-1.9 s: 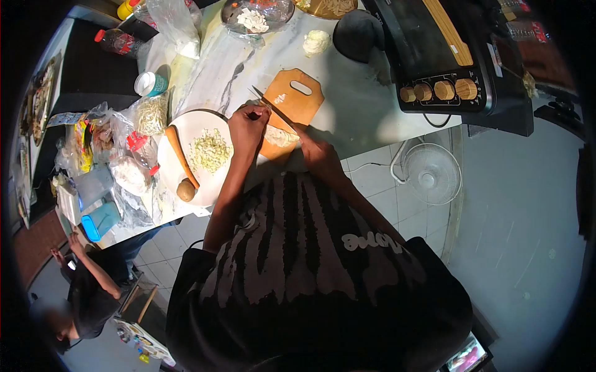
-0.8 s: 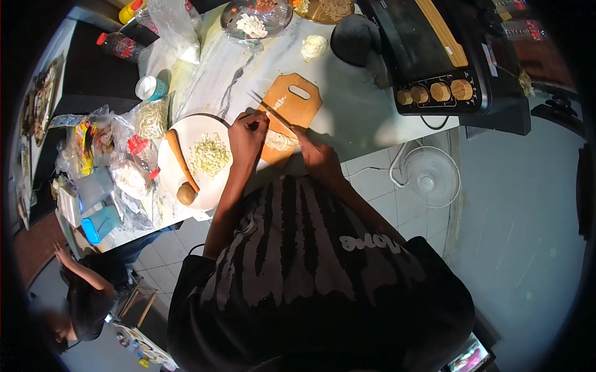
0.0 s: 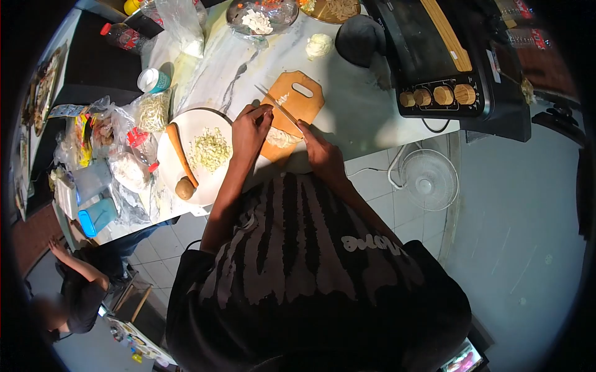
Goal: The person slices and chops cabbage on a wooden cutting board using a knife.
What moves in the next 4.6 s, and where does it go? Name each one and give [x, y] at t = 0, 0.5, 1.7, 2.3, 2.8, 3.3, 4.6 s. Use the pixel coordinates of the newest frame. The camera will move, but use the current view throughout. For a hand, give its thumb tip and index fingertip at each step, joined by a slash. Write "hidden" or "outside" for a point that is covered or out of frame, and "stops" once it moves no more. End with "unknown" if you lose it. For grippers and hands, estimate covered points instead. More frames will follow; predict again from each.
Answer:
left hand: [269, 111]/[269, 105] [270, 112]/[267, 106] [270, 110]/[257, 113] [269, 113]/[265, 108] stops
right hand: [309, 139]/[300, 121] [304, 141]/[298, 125] [303, 140]/[297, 125] [304, 139]/[296, 120] [299, 143]/[293, 125] [302, 139]/[295, 122] [295, 141]/[289, 129]

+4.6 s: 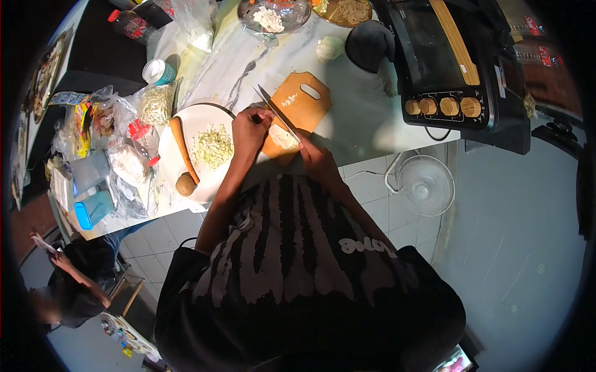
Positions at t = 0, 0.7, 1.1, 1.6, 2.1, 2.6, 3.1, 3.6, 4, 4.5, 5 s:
kitchen knife: [286, 121] [288, 119] [291, 118] [299, 119] [308, 128] [319, 116] [316, 106] [315, 115] [312, 120] [244, 141] [242, 146]
chopped cabbage bits: [289, 100] [289, 100] [289, 100] [289, 100] [289, 100] [289, 100] [287, 101] [290, 101] [291, 98] [213, 137] [205, 148]
left hand: [271, 113]/[269, 110] [274, 112]/[262, 111] [277, 113]/[267, 110] [274, 111]/[270, 100] [285, 121]/[293, 108] [274, 103]/[274, 95] [280, 108]/[278, 102] [291, 104]/[290, 93] [289, 106]/[288, 91] [255, 158]/[223, 132] [238, 154]/[202, 141]
right hand: [301, 142]/[295, 130] [308, 142]/[301, 126] [308, 140]/[303, 124] [315, 139]/[311, 125] [325, 146]/[323, 131] [336, 132]/[332, 133] [332, 122]/[329, 124] [330, 136]/[327, 116] [325, 136]/[321, 117] [262, 142]/[247, 129] [263, 148]/[250, 136]

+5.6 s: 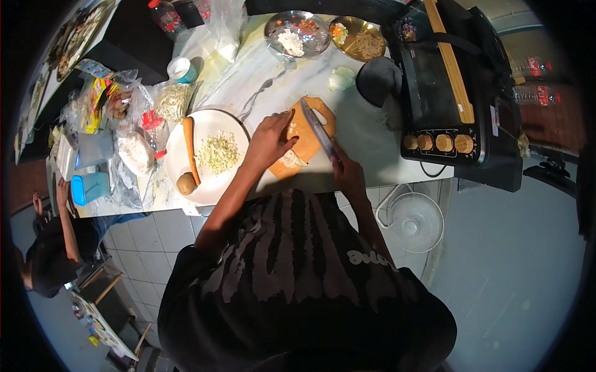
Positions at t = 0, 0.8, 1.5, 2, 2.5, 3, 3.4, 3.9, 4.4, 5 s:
kitchen knife: [322, 136] [299, 150] [270, 144] [322, 135] [308, 135] [295, 118] [251, 102] [248, 104] [250, 103] [246, 109]
left hand: [294, 133]/[289, 109] [281, 130]/[281, 128] [225, 147]/[225, 138] [297, 136]/[296, 128] [284, 117]/[279, 116] [222, 144]/[218, 145] [240, 132]/[231, 126] [247, 123]/[243, 119] [243, 130]/[238, 129] [245, 158]/[243, 153]
right hand: [334, 156]/[334, 139] [308, 164]/[308, 144] [283, 154]/[279, 138] [326, 153]/[329, 142] [315, 155]/[317, 143] [302, 140]/[305, 129] [253, 126]/[261, 109] [261, 128]/[261, 113] [264, 123]/[265, 111] [264, 122]/[263, 114]

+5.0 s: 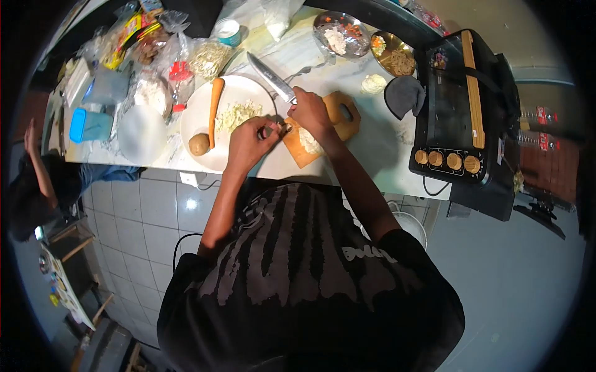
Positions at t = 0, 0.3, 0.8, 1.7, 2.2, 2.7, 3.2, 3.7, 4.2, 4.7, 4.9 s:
kitchen knife: [280, 86] [289, 83] [378, 211] [344, 171] [330, 158] [322, 148] [321, 141] [319, 143] [320, 142] stops
bunch of cabbage strips: [309, 141] [309, 141] [309, 141] [309, 141] [311, 131] [307, 132] [308, 130] [308, 129] [308, 132] [308, 137] [309, 139]
left hand: [275, 131]/[273, 125] [297, 164]/[294, 159] [344, 233]/[351, 228] [315, 153]/[316, 137] [317, 151]/[318, 140] [310, 142]/[313, 136] [310, 143]/[315, 136] [309, 143]/[314, 135] [310, 143]/[314, 133] [329, 113]/[335, 99] [337, 110]/[348, 90]
right hand: [295, 104]/[295, 96] [298, 108]/[303, 101] [369, 238]/[375, 238] [344, 194]/[349, 177] [336, 189]/[338, 171] [335, 176]/[332, 160] [336, 166]/[331, 150] [330, 166]/[334, 167] [331, 164]/[335, 166] stops

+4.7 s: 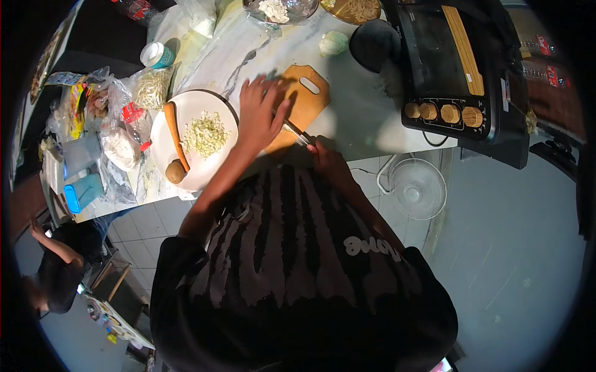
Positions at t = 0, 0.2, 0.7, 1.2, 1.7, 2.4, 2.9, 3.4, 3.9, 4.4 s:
left hand: [282, 99]/[283, 82] [296, 88]/[300, 62] [310, 84]/[306, 56] [326, 100]/[322, 70] [270, 108]/[270, 104] [282, 139]/[284, 127] [289, 152]/[291, 131] stops
right hand: [308, 145]/[315, 149] [310, 142]/[317, 147] [310, 141]/[316, 146] [308, 145]/[316, 147] [308, 143]/[316, 146] [322, 152]/[323, 149] [323, 150]/[323, 147] [325, 152]/[328, 149] [326, 146]/[329, 146] [325, 139]/[327, 141]

